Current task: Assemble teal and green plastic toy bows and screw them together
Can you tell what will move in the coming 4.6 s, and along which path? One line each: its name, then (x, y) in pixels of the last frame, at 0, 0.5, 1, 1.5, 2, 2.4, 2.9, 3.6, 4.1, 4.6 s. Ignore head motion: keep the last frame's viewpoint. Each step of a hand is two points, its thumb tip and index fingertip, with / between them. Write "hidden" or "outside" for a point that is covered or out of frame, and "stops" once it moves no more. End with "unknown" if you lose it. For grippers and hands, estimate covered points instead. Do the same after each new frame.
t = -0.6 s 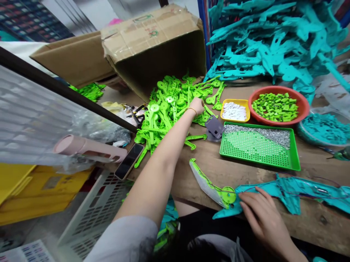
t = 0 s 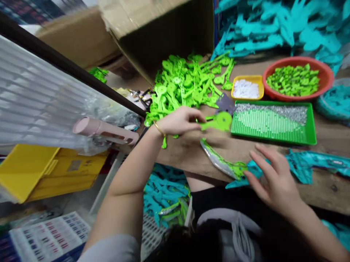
green bow limb cover: (215, 124) (225, 166) (228, 151) (221, 159) (219, 159) (218, 159) (215, 157) (212, 154) (208, 151) (211, 154)
left hand: (201, 126)/(205, 123) (208, 160)/(211, 155) (206, 143)/(201, 139) (205, 145)/(204, 141) (203, 146)/(203, 141) (206, 146)/(203, 141) (206, 149)/(201, 143) (213, 153)/(208, 150) (207, 147)/(202, 148) (203, 140)/(201, 146)
right hand: (243, 175)/(244, 159) (234, 175)/(232, 162) (237, 168)/(240, 158) (233, 173)/(232, 162) (229, 173)/(229, 163) (227, 175)/(228, 163) (218, 167)/(227, 166) (218, 167)/(224, 169) (204, 154)/(209, 157) (213, 158)/(215, 163)

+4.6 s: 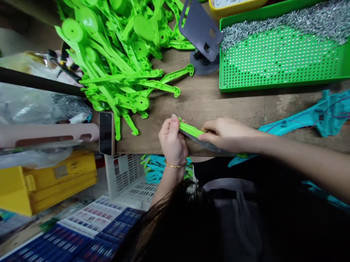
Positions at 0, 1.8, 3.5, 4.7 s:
teal toy bow body: (326, 114) (297, 121) (282, 140) outside
green bow limb cover: (196, 132) (207, 134) stops
right hand: (200, 135)/(206, 139) (333, 127)/(298, 121) unknown

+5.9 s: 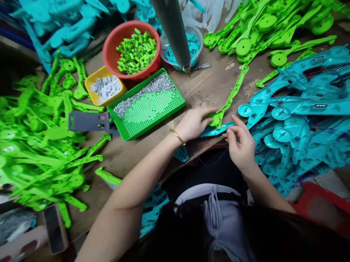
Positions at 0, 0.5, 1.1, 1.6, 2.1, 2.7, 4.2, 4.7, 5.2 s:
green bow limb half-shell: (231, 98) (220, 109) (209, 112) (204, 111) (188, 122) (188, 122) (203, 103) stops
left hand: (213, 120)/(219, 111) (209, 130)/(211, 117) (200, 133)/(200, 119) (200, 130)/(197, 125) (174, 134)/(183, 128) (196, 127)/(200, 127) (204, 112)/(207, 112) (202, 111)/(206, 108) (204, 113)/(206, 115)
right hand: (228, 133)/(224, 132) (218, 136)/(215, 137) (208, 142)/(206, 143) (206, 144)/(205, 148) (198, 159)/(199, 161) (204, 134)/(206, 123) (209, 101)/(213, 98) (213, 96)/(215, 96) (210, 96)/(212, 97)

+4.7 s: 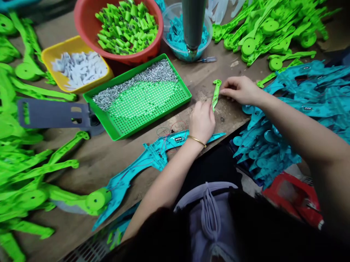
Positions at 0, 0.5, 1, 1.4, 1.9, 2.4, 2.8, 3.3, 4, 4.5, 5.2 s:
green bow limb half-shell: (215, 98) (212, 98) (212, 98) (212, 98) (212, 98) (215, 97) (215, 102) (214, 105) (212, 107) stops
left hand: (209, 108)/(212, 105) (211, 111)/(212, 113) (209, 112)/(212, 109) (210, 113)/(212, 114) (210, 114)/(212, 116) (209, 115)/(211, 117) (209, 116)/(211, 108) (208, 119)/(211, 118) (205, 116)/(208, 117) stops
right hand: (219, 93)/(220, 94) (215, 93)/(216, 95) (211, 94)/(216, 95) (212, 91)/(214, 92) (216, 96)/(214, 98) (223, 105)/(214, 99) (214, 104)/(215, 100) (215, 104)/(214, 97) (214, 115)/(210, 112) (212, 117)/(207, 114) (212, 116)/(207, 114)

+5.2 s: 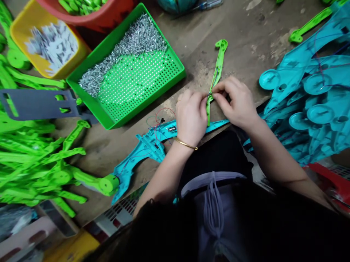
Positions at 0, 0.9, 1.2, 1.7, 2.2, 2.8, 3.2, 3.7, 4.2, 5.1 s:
left hand: (207, 97)/(209, 100) (207, 102)/(209, 105) (206, 101)/(208, 105) (205, 106)/(206, 98) (200, 112)/(199, 113) (198, 123)/(196, 116) (191, 127)/(186, 125) (181, 126)/(184, 122) (180, 126)/(183, 128) (186, 128)/(187, 129)
right hand: (214, 95)/(209, 92) (212, 98)/(208, 99) (215, 105)/(206, 99) (217, 104)/(210, 97) (209, 107)/(201, 102) (205, 107)/(206, 104) (205, 104)/(206, 103) (204, 104)/(206, 102) (205, 105)/(206, 104) (201, 103)/(204, 101)

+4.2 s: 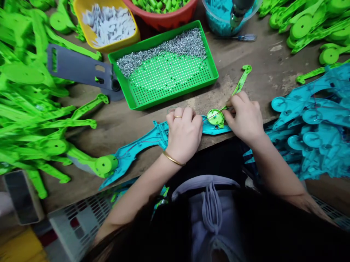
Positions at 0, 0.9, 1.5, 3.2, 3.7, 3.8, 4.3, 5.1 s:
green bow limb half-shell: (234, 92) (234, 94) (235, 93) (231, 104) stops
translucent plastic blade insert: hidden hidden hidden hidden hidden hidden (262, 88) (254, 101)
left hand: (202, 122)/(201, 125) (205, 125)/(204, 126) (200, 119)/(202, 124) (196, 133)/(197, 126) (192, 131)/(199, 124) (190, 130)/(199, 124) (198, 133)/(202, 126) (228, 138)/(218, 120)
right hand: (226, 110)/(226, 109) (224, 107)/(225, 107) (211, 117)/(208, 119) outside unknown

